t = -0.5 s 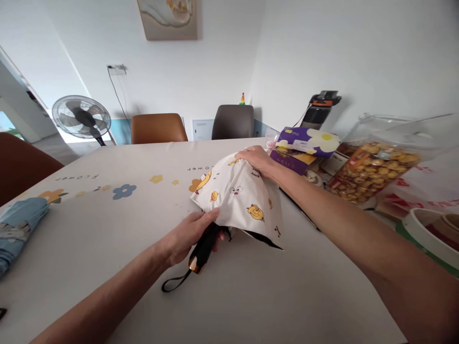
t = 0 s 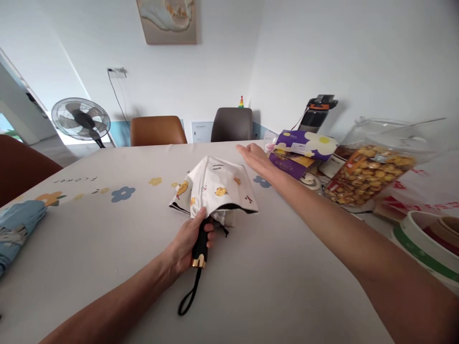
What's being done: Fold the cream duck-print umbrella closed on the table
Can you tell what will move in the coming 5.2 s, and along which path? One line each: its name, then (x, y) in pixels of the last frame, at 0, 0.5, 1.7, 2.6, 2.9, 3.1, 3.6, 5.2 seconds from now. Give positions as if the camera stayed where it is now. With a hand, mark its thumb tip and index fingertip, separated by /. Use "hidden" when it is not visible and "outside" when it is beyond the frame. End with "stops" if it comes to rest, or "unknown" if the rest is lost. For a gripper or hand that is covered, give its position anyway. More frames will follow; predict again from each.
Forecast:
cream duck-print umbrella: (210, 194) (203, 192) (201, 193) (200, 194) (200, 194) (199, 193) (199, 191) (204, 191)
left hand: (208, 207)/(208, 220) (201, 205)/(206, 216) (203, 212)/(213, 221) (204, 202)/(207, 216) (202, 202)/(206, 216) (200, 200)/(205, 213) (206, 197)/(209, 213) (212, 206)/(210, 224)
right hand: (236, 147)/(244, 156) (226, 178)/(233, 184) (191, 165)/(196, 170) (208, 196)/(202, 184) (214, 198)/(210, 181) (212, 203)/(206, 184) (208, 206)/(199, 188) (217, 168)/(211, 168)

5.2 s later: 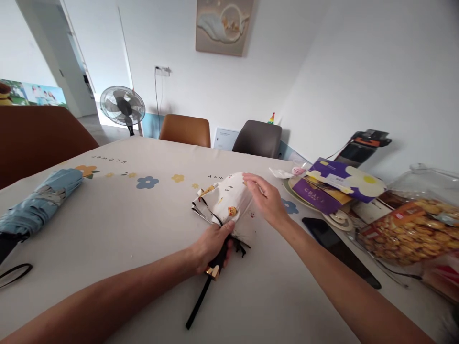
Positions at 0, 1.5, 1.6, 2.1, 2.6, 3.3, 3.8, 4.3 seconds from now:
left hand: (234, 219)/(229, 238) (220, 211)/(220, 222) (220, 211)/(220, 222) (222, 212)/(223, 224) (223, 214)/(225, 226) (230, 216)/(226, 227) (225, 212)/(223, 225) (223, 213)/(224, 227)
right hand: (249, 183)/(241, 180) (270, 213)/(270, 223) (270, 213)/(271, 220) (264, 211)/(260, 210) (240, 160)/(242, 173) (208, 170)/(212, 182) (220, 160)/(221, 157) (281, 202)/(279, 208)

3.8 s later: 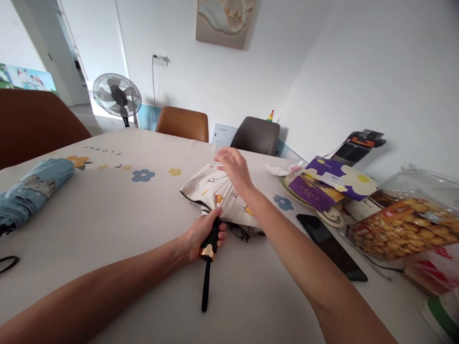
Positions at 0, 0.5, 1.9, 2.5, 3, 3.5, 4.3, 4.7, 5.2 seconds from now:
cream duck-print umbrella: (221, 196) (225, 197) (229, 199) (230, 198) (237, 204) (232, 209) (224, 207) stops
left hand: (222, 207)/(220, 219) (220, 207)/(221, 221) (223, 209)/(222, 222) (221, 209)/(223, 222) (229, 218)/(234, 233) (227, 225)/(231, 238) (237, 219)/(226, 234) (231, 221)/(226, 236) (234, 220)/(228, 241)
right hand: (219, 153)/(219, 151) (277, 198)/(275, 204) unknown

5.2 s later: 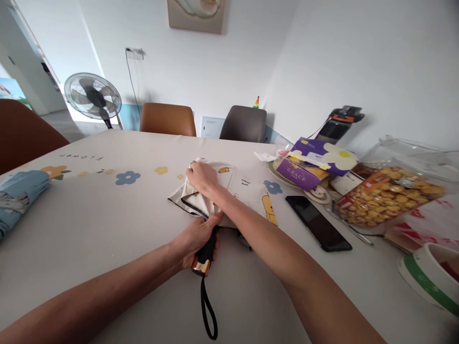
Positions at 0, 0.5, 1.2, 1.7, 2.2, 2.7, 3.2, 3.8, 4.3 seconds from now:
cream duck-print umbrella: (214, 199) (217, 195) (220, 197) (223, 195) (222, 196) (217, 196) stops
left hand: (222, 210)/(218, 231) (216, 207)/(219, 222) (217, 209)/(221, 226) (218, 209)/(220, 225) (218, 209)/(221, 225) (217, 210)/(222, 223) (216, 214)/(222, 225) stops
right hand: (190, 170)/(189, 175) (252, 168)/(252, 166) (255, 194)/(261, 196) (267, 169)/(267, 174) (262, 174)/(262, 181) (240, 156)/(229, 159) (223, 167)/(224, 173) (238, 156)/(227, 155) (215, 177)/(218, 158)

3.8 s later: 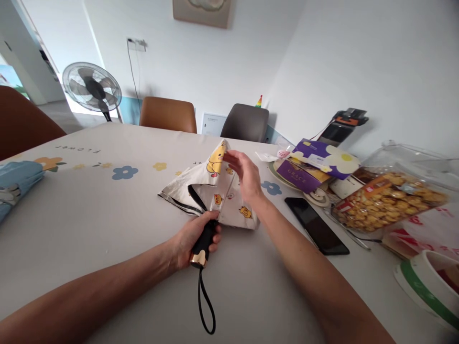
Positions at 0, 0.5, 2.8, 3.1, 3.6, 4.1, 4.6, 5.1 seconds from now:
cream duck-print umbrella: (215, 195) (214, 197) (239, 188) (209, 189) (210, 191) stops
left hand: (218, 212)/(215, 224) (219, 212)/(217, 226) (232, 216)/(216, 243) (211, 205)/(209, 214) (213, 206)/(209, 217) stops
right hand: (239, 154)/(227, 153) (215, 175)/(218, 156) (304, 172)/(298, 172) (290, 188)/(286, 190) (265, 201)/(261, 211) (266, 204)/(269, 208) (273, 203)/(272, 199) (281, 204)/(282, 201)

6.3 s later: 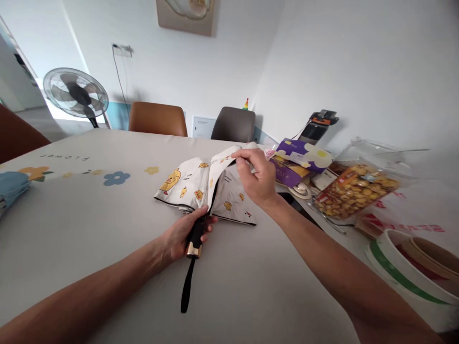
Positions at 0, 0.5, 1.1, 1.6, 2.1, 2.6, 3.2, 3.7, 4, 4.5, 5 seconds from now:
cream duck-print umbrella: (208, 191) (200, 194) (201, 194) (196, 197) (197, 195) (206, 195) (225, 198) (245, 196) (250, 187) (246, 179) (245, 176)
left hand: (209, 207)/(210, 215) (205, 208)/(207, 214) (205, 208)/(208, 214) (203, 207)/(207, 217) (210, 207)/(203, 218) (208, 210)/(205, 224) (238, 229)/(235, 251) (227, 228)/(220, 243) (212, 205)/(211, 209) (216, 187)/(210, 186) (209, 187)/(210, 181)
right hand: (240, 157)/(231, 159) (159, 182)/(155, 184) (199, 164)/(198, 168) (178, 182)/(180, 178) (179, 176)/(178, 171) (218, 207)/(216, 235) (215, 217)/(220, 237) (234, 214)/(229, 220) (241, 205)/(247, 213) (245, 203)/(253, 218) (244, 203)/(252, 221)

